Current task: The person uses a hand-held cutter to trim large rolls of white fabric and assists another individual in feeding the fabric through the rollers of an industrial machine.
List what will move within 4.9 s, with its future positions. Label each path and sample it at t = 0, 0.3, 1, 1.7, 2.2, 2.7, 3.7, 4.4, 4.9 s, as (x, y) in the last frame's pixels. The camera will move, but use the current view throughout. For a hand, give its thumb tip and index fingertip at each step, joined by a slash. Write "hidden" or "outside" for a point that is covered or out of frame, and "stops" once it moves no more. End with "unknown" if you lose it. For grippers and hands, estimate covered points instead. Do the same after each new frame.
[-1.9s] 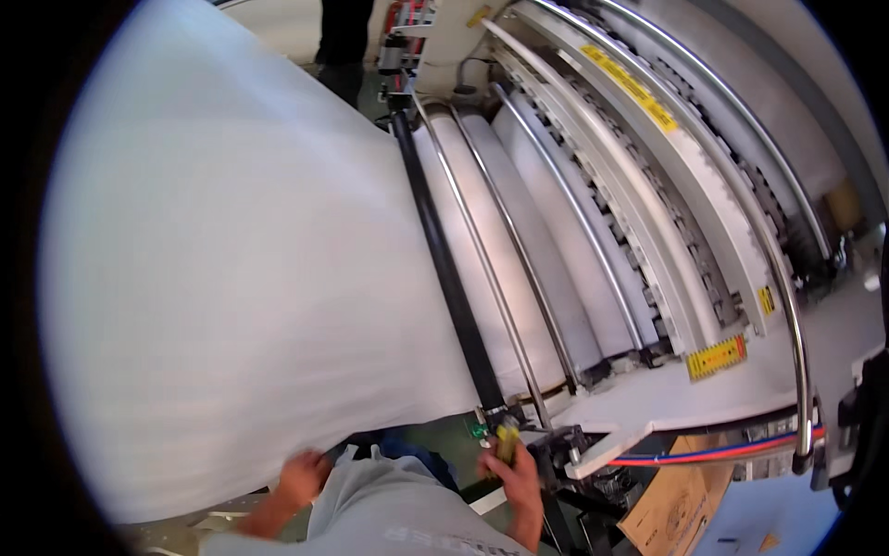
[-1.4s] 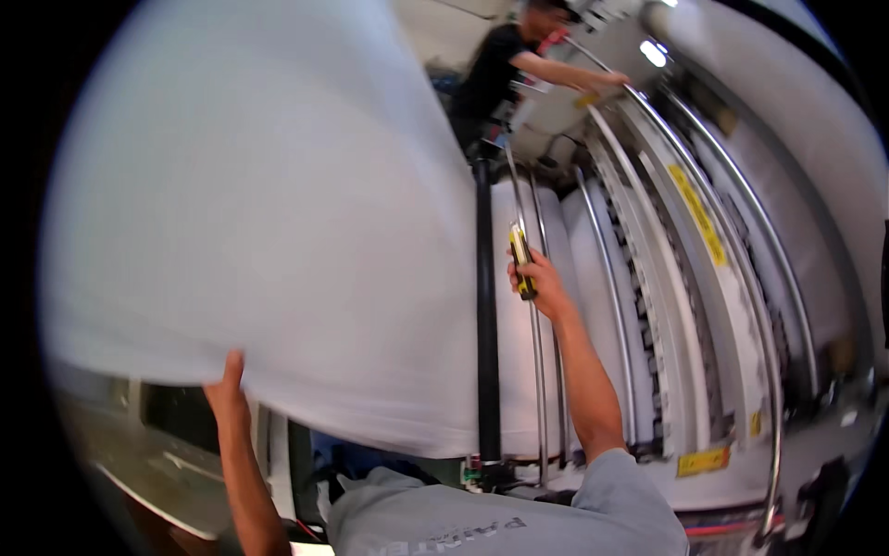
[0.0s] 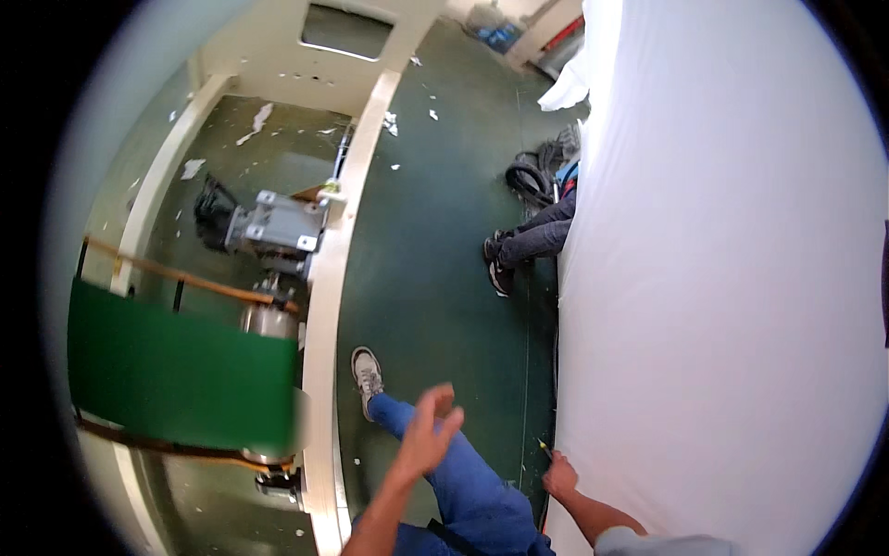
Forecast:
yellow and black utility knife: (546, 449) (521, 367) (518, 150) hidden hidden (353, 286) (341, 496) hidden hidden
white fabric sheet: (722, 278) (722, 278) (722, 278) (722, 278) outside (838, 170) hidden hidden hidden
left hand: (461, 410)/(452, 388) (616, 87)/(565, 54) (680, 104)/(686, 118) (677, 119)/(676, 129) outside (744, 112)/(781, 117) (511, 359)/(507, 344) outside outside
right hand: (552, 470)/(555, 454) (525, 385)/(529, 373) (525, 165)/(525, 158) (567, 155)/(572, 162) (462, 202)/(453, 222) (365, 260)/(352, 281) (333, 490)/(331, 499) (351, 538)/(339, 529) unknown

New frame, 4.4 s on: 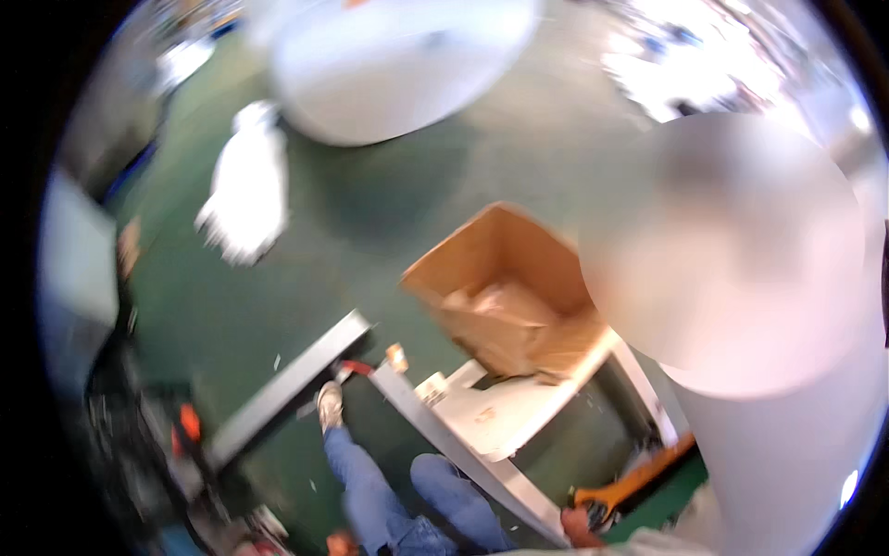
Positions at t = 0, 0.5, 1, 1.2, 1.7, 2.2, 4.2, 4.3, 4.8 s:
yellow and black utility knife: (674, 476) (835, 369) hidden hidden hidden (880, 341) (197, 327) (195, 328) (226, 379)
white fabric sheet: (728, 537) (728, 537) (728, 537) (728, 537) (728, 537) (728, 537) (728, 537) (728, 537) outside
large white fabric roll: (750, 306) (784, 341) (748, 465) (749, 463) (773, 349) (785, 340) (785, 279) stops
left hand: (353, 533)/(349, 535) (315, 241)/(307, 249) (597, 221)/(613, 215) (606, 240)/(623, 243) (586, 241)/(585, 240) (587, 236)/(583, 231) (623, 203)/(616, 209) (624, 211)/(617, 217) (638, 495)/(643, 444)
right hand: (565, 505)/(571, 502) (837, 372)/(845, 366) unknown

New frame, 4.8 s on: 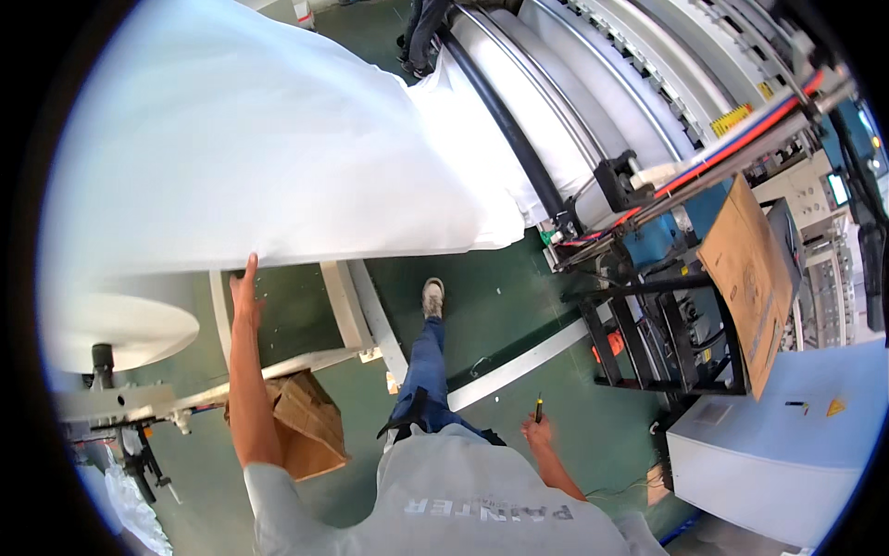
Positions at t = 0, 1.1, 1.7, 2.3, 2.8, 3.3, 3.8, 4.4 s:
yellow and black utility knife: (539, 410) (552, 165) (536, 60) (542, 0) outside (545, 5) outside outside
white fabric sheet: (264, 160) (419, 76) (419, 76) (419, 76) (419, 76) (419, 76) (419, 76) hidden
left hand: (263, 248)/(245, 265) (375, 236)/(372, 258) (403, 91)/(403, 95) outside outside outside/(547, 5) outside outside
right hand: (533, 417)/(533, 413) (544, 173)/(546, 172) (534, 62)/(532, 66) outside/(536, 2) outside (540, 2)/(539, 9) outside outside

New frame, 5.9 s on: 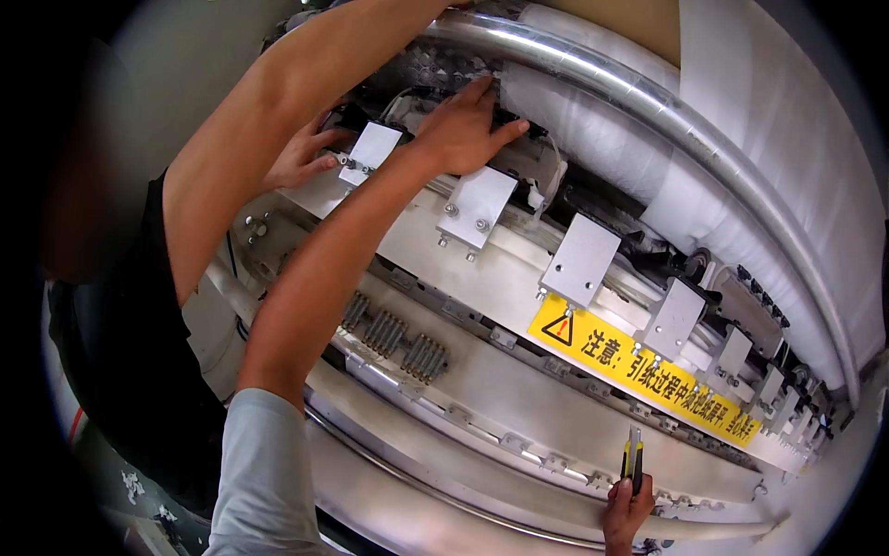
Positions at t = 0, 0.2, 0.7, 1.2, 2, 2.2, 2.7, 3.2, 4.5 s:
yellow and black utility knife: (633, 460) (632, 461) (635, 461) (634, 460) (620, 180) (572, 127) (544, 99) (545, 100) (536, 92)
left hand: (523, 123)/(487, 88) (523, 125)/(484, 89) (524, 127)/(485, 91) (524, 125)/(480, 87) (476, 330)/(465, 317) (430, 368)/(420, 358) (402, 378)/(394, 368) stops
right hand: (629, 477)/(625, 486) (629, 477)/(624, 485) (629, 477)/(626, 485) (628, 477)/(625, 485) (635, 220)/(640, 206) (583, 146)/(593, 150) (548, 112)/(565, 114) (550, 113)/(567, 116) (539, 104)/(554, 108)

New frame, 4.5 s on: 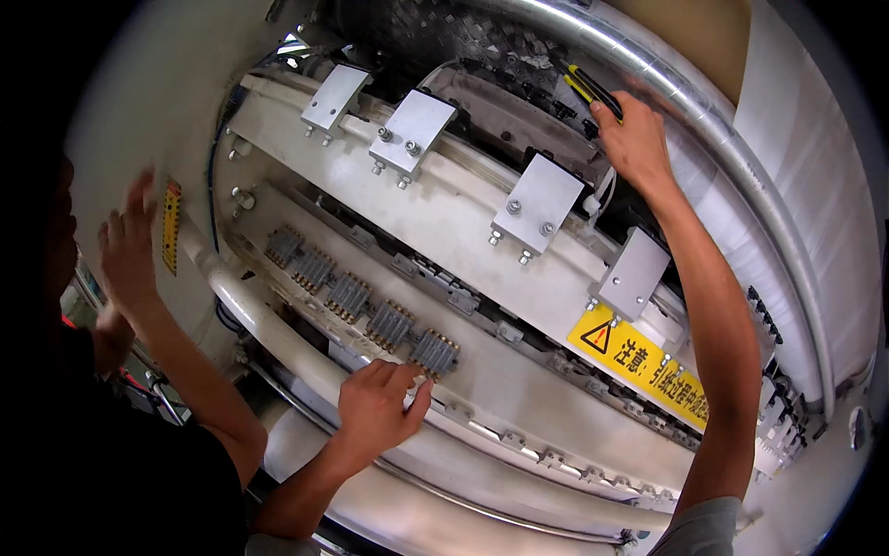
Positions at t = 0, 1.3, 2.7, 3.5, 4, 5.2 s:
yellow and black utility knife: (592, 90) (581, 88) (576, 87) (571, 84) (569, 78) hidden
right hand: (596, 104)/(605, 110) (584, 102)/(593, 103) (582, 101)/(596, 100) (583, 99)/(596, 104) (579, 97)/(597, 99) (584, 102)/(598, 104)

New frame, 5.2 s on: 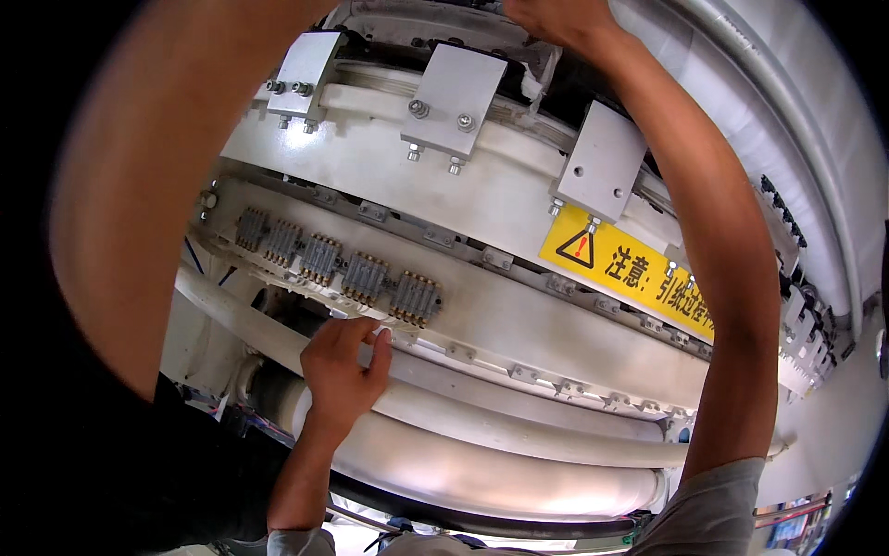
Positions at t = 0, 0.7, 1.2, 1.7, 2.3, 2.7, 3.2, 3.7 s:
right hand: outside outside outside outside outside outside outside/(559, 8) outside

